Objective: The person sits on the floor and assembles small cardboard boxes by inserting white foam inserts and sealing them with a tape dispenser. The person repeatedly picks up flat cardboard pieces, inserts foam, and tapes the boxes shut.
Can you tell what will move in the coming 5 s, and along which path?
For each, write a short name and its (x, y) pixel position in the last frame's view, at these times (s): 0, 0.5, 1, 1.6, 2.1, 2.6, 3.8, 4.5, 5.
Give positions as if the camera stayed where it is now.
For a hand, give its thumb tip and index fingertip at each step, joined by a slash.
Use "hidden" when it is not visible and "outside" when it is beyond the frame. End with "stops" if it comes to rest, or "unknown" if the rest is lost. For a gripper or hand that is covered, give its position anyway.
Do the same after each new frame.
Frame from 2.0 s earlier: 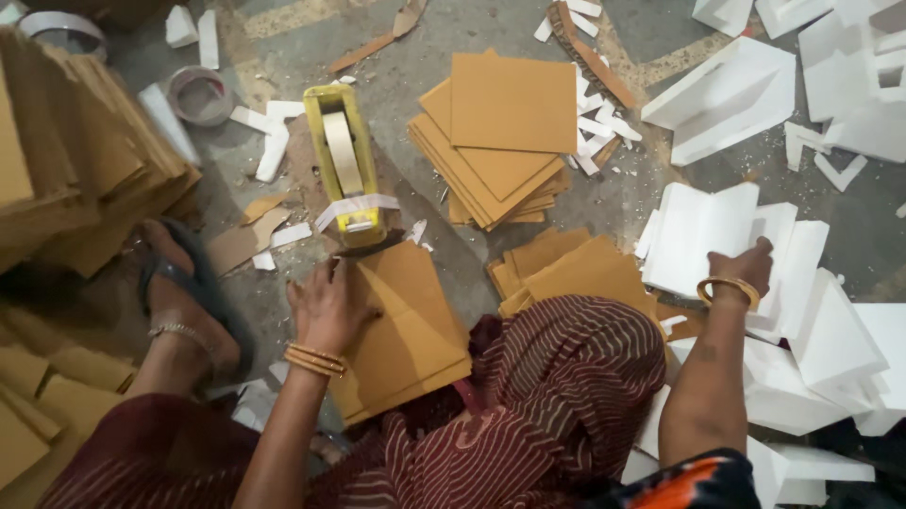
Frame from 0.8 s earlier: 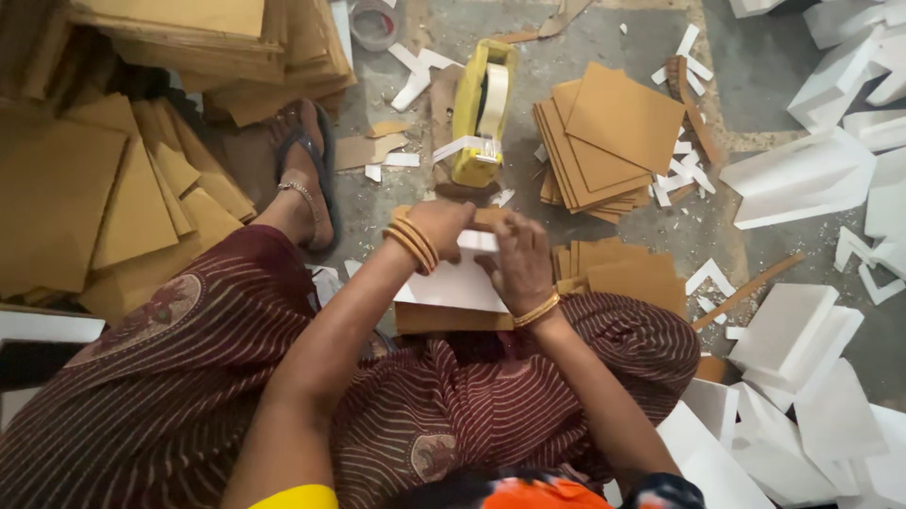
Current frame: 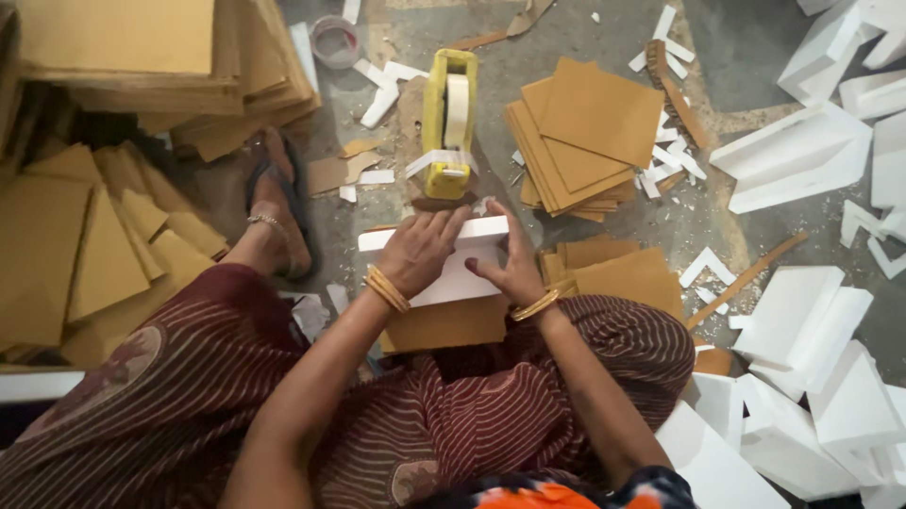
white L-shaped foam piece: (446, 260) (451, 258) (453, 254) (455, 254) (458, 253) (396, 272) (447, 225) (442, 226) (440, 229)
small creased brown cardboard sheet: (602, 113) (602, 113) (593, 105) (577, 135) (576, 114) (459, 253) (450, 264) (433, 269) (427, 270)
left hand: (451, 243)/(461, 205) (454, 255)/(442, 222) (453, 246)/(442, 225) (455, 252)/(444, 225) (459, 244)/(445, 225) (450, 214)/(446, 203) (446, 238)/(444, 221) (404, 258)/(405, 223) (397, 258)/(395, 224)
right hand: (470, 263)/(495, 204) (529, 229)/(511, 212) (613, 127)/(634, 56) (601, 177)/(590, 157) (591, 169)/(582, 150) (491, 286)/(467, 254) (499, 248)/(503, 206) (470, 244)/(486, 210) (462, 241)/(483, 219)

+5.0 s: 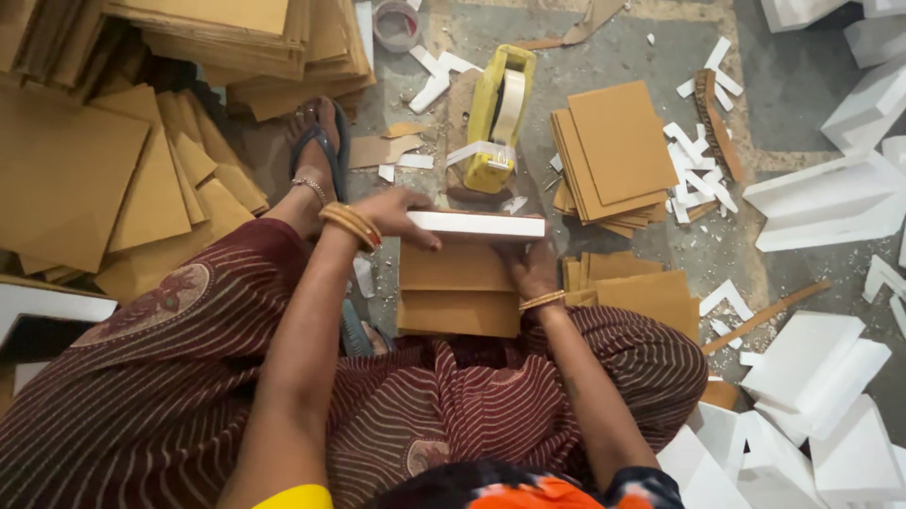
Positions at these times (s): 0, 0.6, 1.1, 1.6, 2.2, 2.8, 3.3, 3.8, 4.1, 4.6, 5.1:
white L-shaped foam piece: (476, 226) (457, 214) (463, 208) (462, 205) (459, 206) (464, 219) (468, 212) (525, 224) (512, 220) (534, 214) (534, 213)
small creased brown cardboard sheet: (460, 263) (462, 255) (464, 248) (463, 248) (464, 248) (467, 262) (468, 256) (505, 259) (503, 259) (518, 254) (509, 253)
left hand: (431, 247)/(432, 214) (467, 230)/(463, 209) (470, 216)/(465, 199) (466, 220)/(468, 191) (457, 220)/(466, 200) (462, 236)/(475, 217) (473, 225)/(485, 209) (457, 210)/(466, 193) (459, 216)/(465, 185) (480, 214)/(480, 195) (482, 227)/(482, 193)
right hand: (496, 241)/(519, 223) (512, 237)/(509, 211) (524, 170)/(522, 175) (509, 234)/(505, 231) (530, 201)/(524, 191) (506, 232)/(502, 227) (505, 244)/(513, 215) (583, 209)/(577, 180) (516, 151)/(514, 159) (488, 234)/(483, 230) (519, 221)/(524, 223)

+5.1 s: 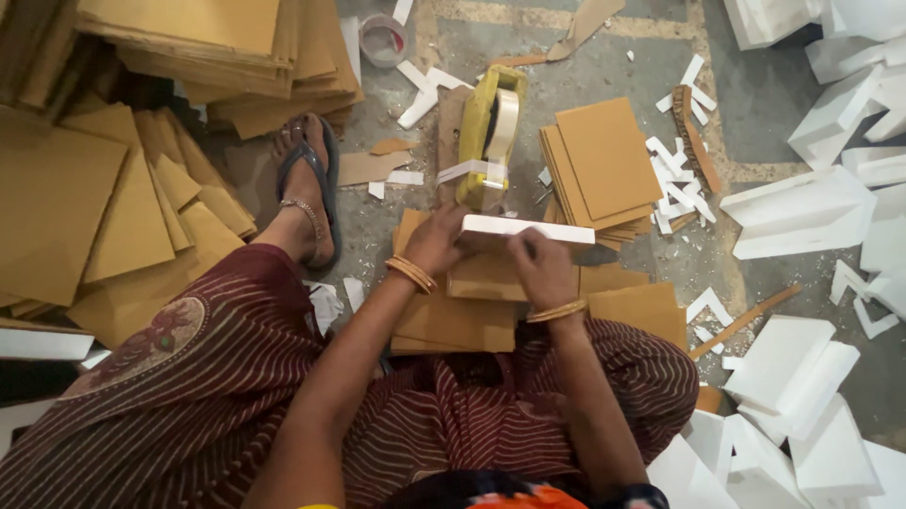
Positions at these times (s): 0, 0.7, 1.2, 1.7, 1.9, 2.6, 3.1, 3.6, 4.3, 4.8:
white L-shaped foam piece: (527, 232) (524, 240) (523, 241) (515, 253) (516, 252) (549, 207) (570, 209) (469, 225) (457, 235) (458, 230)
small creased brown cardboard sheet: (503, 273) (509, 280) (504, 280) (501, 290) (505, 289) (540, 261) (562, 259) (479, 274) (461, 276) (461, 275)
left hand: (475, 247)/(474, 214) (456, 243)/(466, 219) (461, 248)/(462, 227) (448, 259)/(463, 232) (456, 252)/(464, 233) (538, 230)/(511, 132) (545, 233)/(509, 162) (467, 235)/(478, 215) (456, 239)/(462, 227) (457, 236)/(463, 216)
right hand: (512, 242)/(516, 242) (494, 210)/(498, 216) (495, 215)/(493, 217) (496, 235)/(510, 232) (505, 215)/(516, 215) (561, 259)/(577, 243) (573, 265)/(588, 250) (483, 302)/(478, 292) (509, 178)/(501, 180) (497, 256)/(497, 260)

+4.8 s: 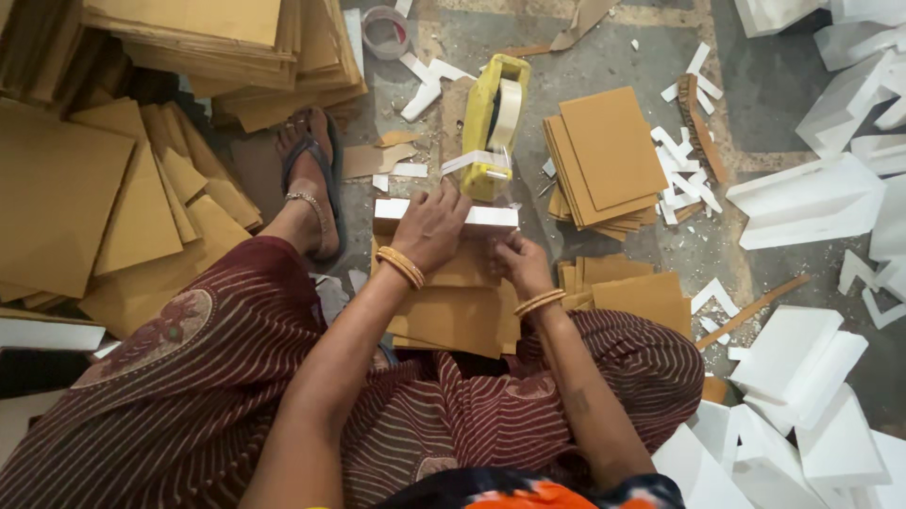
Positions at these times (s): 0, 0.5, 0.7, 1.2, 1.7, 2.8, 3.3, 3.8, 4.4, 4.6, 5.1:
white L-shaped foam piece: (456, 215) (454, 216) (454, 215) (480, 228) (503, 225) (517, 223) (523, 223) (514, 223) (509, 234) (511, 240) (516, 237)
small creased brown cardboard sheet: (459, 259) (457, 260) (464, 259) (483, 270) (493, 267) (489, 258) (503, 261) (498, 260) (501, 270) stops
left hand: (455, 221)/(461, 201) (458, 233)/(461, 206) (458, 230)/(464, 197) (490, 245)/(502, 224) (476, 222)/(495, 209) (461, 223)/(465, 198) (476, 230)/(472, 207) (471, 236)/(468, 208) stops
right hand: (496, 243)/(495, 247) (524, 213)/(517, 197) (500, 198)/(493, 202) (525, 238)/(518, 231) (543, 256)/(541, 227) (493, 213)/(488, 212) (477, 243)/(473, 249) (511, 203)/(513, 200) (496, 217)/(498, 219) (507, 226)/(514, 224) (512, 258)/(522, 227)

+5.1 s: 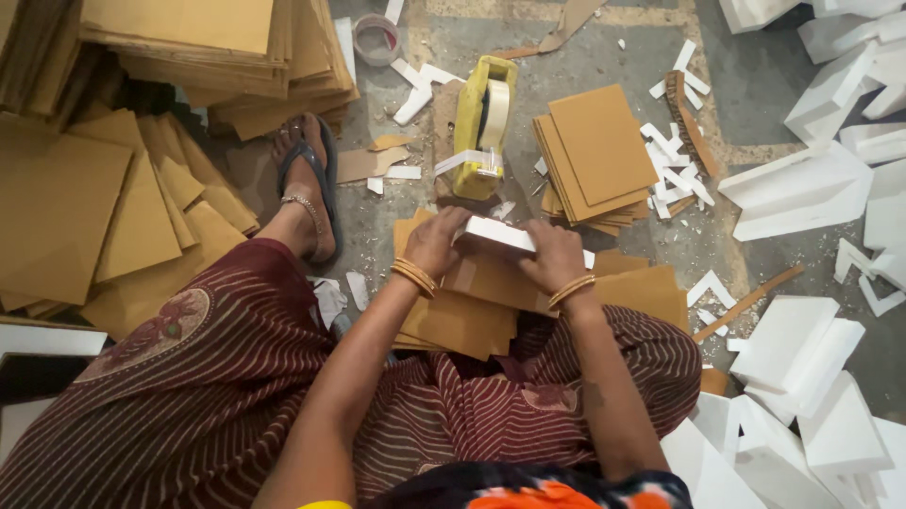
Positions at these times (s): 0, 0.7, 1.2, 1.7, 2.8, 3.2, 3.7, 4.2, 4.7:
white L-shaped foam piece: (518, 240) (519, 244) (588, 219) (647, 196) hidden hidden hidden hidden hidden
small creased brown cardboard sheet: (501, 277) (495, 280) (555, 247) (671, 227) hidden hidden hidden hidden hidden
white L-shaped foam piece: (796, 352) (796, 352) (796, 352) (796, 352) (796, 352) (830, 359) (817, 364) (566, 209) (477, 269)
brown cardboard sheet: (453, 308) (453, 308) (453, 308) (453, 308) (453, 308) (453, 308) (453, 308) (461, 268) (454, 267)
left hand: (469, 244)/(468, 217) (484, 254)/(478, 203) (477, 229)/(468, 202) (480, 250)/(473, 222) (465, 271)/(464, 232) (462, 270)/(456, 233) (458, 268)/(449, 230) (457, 237)/(438, 199) (432, 204)/(426, 196)
right hand: (515, 260)/(523, 230) (520, 266)/(526, 228) (603, 259)/(622, 236) (666, 269)/(659, 263) (494, 267)/(500, 184) (802, 376)/(856, 388) (825, 384)/(860, 406) (585, 296)/(602, 266) (509, 318)/(492, 294)

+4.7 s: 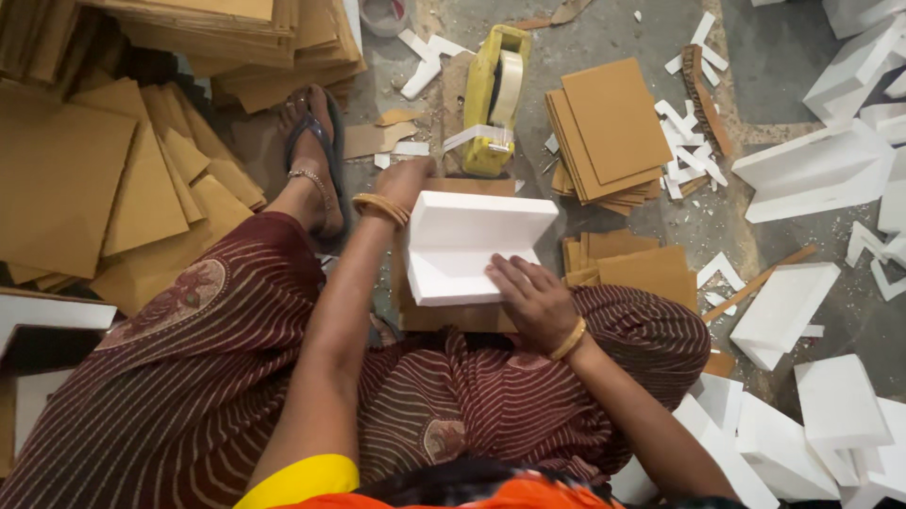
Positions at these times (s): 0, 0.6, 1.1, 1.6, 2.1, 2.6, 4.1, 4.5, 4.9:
white L-shaped foam piece: (477, 247) (465, 228) (486, 254) (479, 243) (492, 232) (501, 233) stops
brown cardboard sheet: (456, 247) (450, 275) (468, 301) (466, 304) (474, 299) (486, 293) (487, 291) (490, 289) (479, 289)
small creased brown cardboard sheet: (616, 120) (616, 120) (616, 120) (616, 120) (616, 120) (612, 136) (615, 143) (612, 161) (615, 146)
left hand: (434, 183)/(428, 175) (463, 216)/(458, 197) (485, 236)/(484, 212) (449, 222)/(440, 192) (476, 225)/(470, 194) (496, 242)/(487, 216) (496, 240)/(487, 214) stops
right hand: (508, 296)/(491, 271) (458, 278)/(453, 237) (518, 242)/(535, 215) (511, 242)/(541, 202) (508, 238)/(525, 215) (602, 170)/(656, 129) (648, 146)/(672, 109) (631, 192)/(623, 176) (634, 180)/(625, 165)

